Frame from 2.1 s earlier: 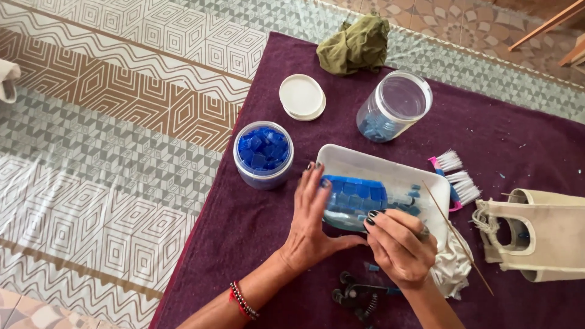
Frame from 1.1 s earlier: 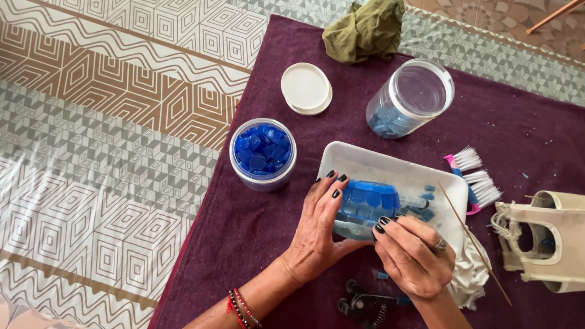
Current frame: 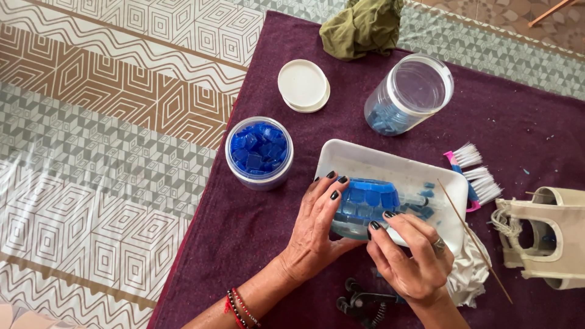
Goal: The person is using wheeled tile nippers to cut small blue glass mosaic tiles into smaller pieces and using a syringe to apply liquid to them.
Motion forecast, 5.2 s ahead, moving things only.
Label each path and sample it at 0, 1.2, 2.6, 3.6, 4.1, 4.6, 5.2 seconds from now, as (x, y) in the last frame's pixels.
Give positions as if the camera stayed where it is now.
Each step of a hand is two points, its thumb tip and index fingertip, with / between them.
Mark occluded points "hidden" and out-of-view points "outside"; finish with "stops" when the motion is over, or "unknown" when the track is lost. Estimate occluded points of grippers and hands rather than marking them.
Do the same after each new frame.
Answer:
left hand: (367, 234)/(338, 196) (365, 235)/(345, 184) (367, 236)/(343, 187) (368, 237)/(344, 189) (368, 237)/(341, 184) (376, 249)/(334, 193) outside
right hand: (372, 235)/(373, 228) (364, 251)/(368, 226) (372, 260)/(374, 230) (378, 263)/(377, 236) (373, 260)/(418, 217) (525, 280)/(518, 192) (476, 248)/(469, 227)

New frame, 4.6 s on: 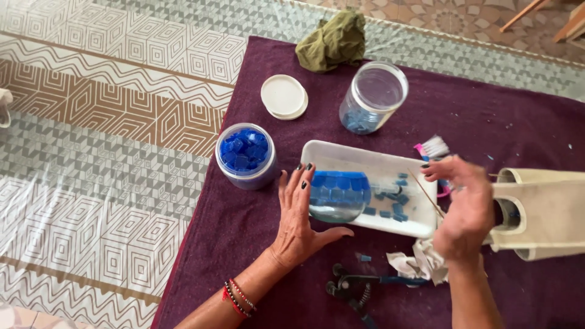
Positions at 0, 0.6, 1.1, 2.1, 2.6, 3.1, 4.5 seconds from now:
glass jar with blue mosaic tiles: (337, 196) (336, 195) (336, 195) (340, 196) (350, 193) (348, 201) (345, 205)
clear plastic syringe: hidden hidden hidden (428, 177) (478, 210) (449, 243) (398, 225)
left hand: (353, 231)/(308, 181) (377, 296)/(390, 295) (401, 314)/(420, 312) (319, 214)/(354, 165) (334, 213)/(339, 173) (344, 229)/(311, 177) (345, 235)/(320, 183)
right hand: (457, 230)/(454, 164) (440, 223)/(432, 205) (394, 195)/(376, 176) (405, 184)/(404, 178) (539, 209)/(460, 221) (564, 266)/(475, 243) (442, 216)/(424, 217)

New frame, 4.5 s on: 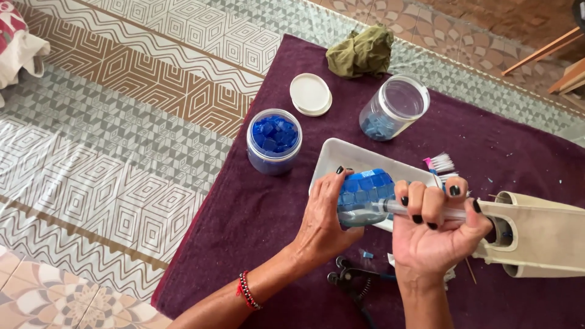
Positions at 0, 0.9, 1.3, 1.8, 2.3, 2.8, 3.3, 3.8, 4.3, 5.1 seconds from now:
clear plastic syringe: (425, 210) (423, 213) (424, 213) (428, 214) (435, 215) (438, 214) (444, 214) (452, 217) (460, 204) (449, 214)
right hand: (469, 205)/(450, 206) (460, 206)/(446, 199) (460, 208)/(446, 202) (466, 209)/(453, 204) (473, 210)/(460, 203) (476, 207)/(464, 200) (485, 208)/(474, 200) (503, 216)/(485, 202) (514, 206)/(489, 193) (486, 209)/(478, 201)

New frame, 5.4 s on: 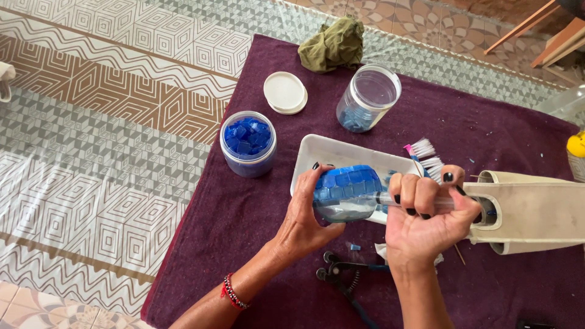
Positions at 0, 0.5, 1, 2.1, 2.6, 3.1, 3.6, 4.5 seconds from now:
glass jar with blue mosaic tiles: (346, 193) (346, 194) (343, 191) (345, 192) (345, 193) (338, 188) stops
clear plastic syringe: (418, 200) (422, 202) (428, 200) (424, 201) (446, 186) (434, 143) (428, 126) (434, 135)
left hand: (342, 218)/(323, 167) (343, 218)/(323, 167) (338, 218)/(323, 166) (340, 218)/(319, 166) (338, 219)/(324, 167) (326, 209)/(323, 159) (329, 203)/(327, 141) (339, 230)/(328, 140)
right hand: (453, 192)/(443, 186) (457, 194)/(449, 189) (486, 196)/(463, 181) (461, 194)/(451, 189) (498, 196)/(491, 189) (462, 146)/(473, 143) (449, 144)/(445, 149) (450, 162)/(446, 160)

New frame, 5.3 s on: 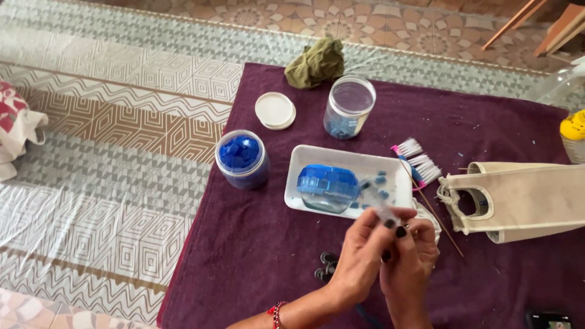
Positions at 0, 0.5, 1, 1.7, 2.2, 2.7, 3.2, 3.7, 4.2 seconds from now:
clear plastic syringe: (379, 206) (381, 205) (423, 212) (407, 190) (404, 196) (404, 186) (384, 179) stops
left hand: (396, 221)/(411, 215) (391, 216)/(408, 222) (387, 221)/(364, 168) (378, 249)/(380, 258) (371, 251)/(382, 242) (372, 252)/(385, 244) (376, 256)/(389, 250) (379, 259)/(391, 255) (379, 259)/(391, 255)
right hand: (401, 229)/(407, 237) (399, 236)/(413, 259) (443, 232)/(445, 249) (425, 219)/(422, 209) (416, 216)/(420, 206) (399, 208)/(400, 196) (391, 204)/(392, 194) (389, 200)/(384, 193) (399, 207)/(394, 194)

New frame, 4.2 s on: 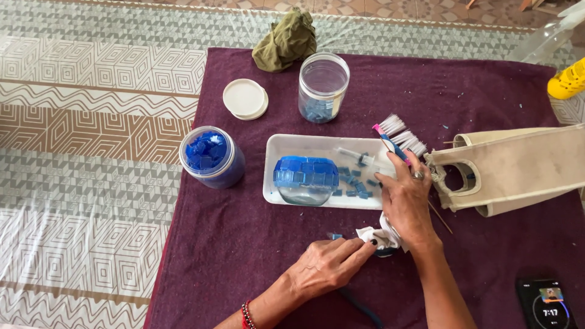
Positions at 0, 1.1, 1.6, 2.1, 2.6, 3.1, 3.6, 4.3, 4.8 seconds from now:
small light blue glass tile: hidden hidden (339, 224) (339, 219) (340, 222) (339, 223) (344, 240) stops
left hand: (361, 250)/(372, 245) (347, 239)/(343, 221) (336, 228)/(344, 215) (334, 227)/(342, 210) (336, 232)/(342, 208) (334, 224)/(334, 225) (343, 234)/(343, 241) (341, 238)/(333, 237) (341, 237)/(333, 239)
right hand: (382, 190)/(376, 176) (361, 209)/(358, 199) (346, 220)/(341, 221) (356, 216)/(341, 217) (349, 223)/(345, 222) (355, 213)/(341, 211) (344, 233)/(339, 232) (346, 244)/(339, 233) (354, 231)/(339, 231)

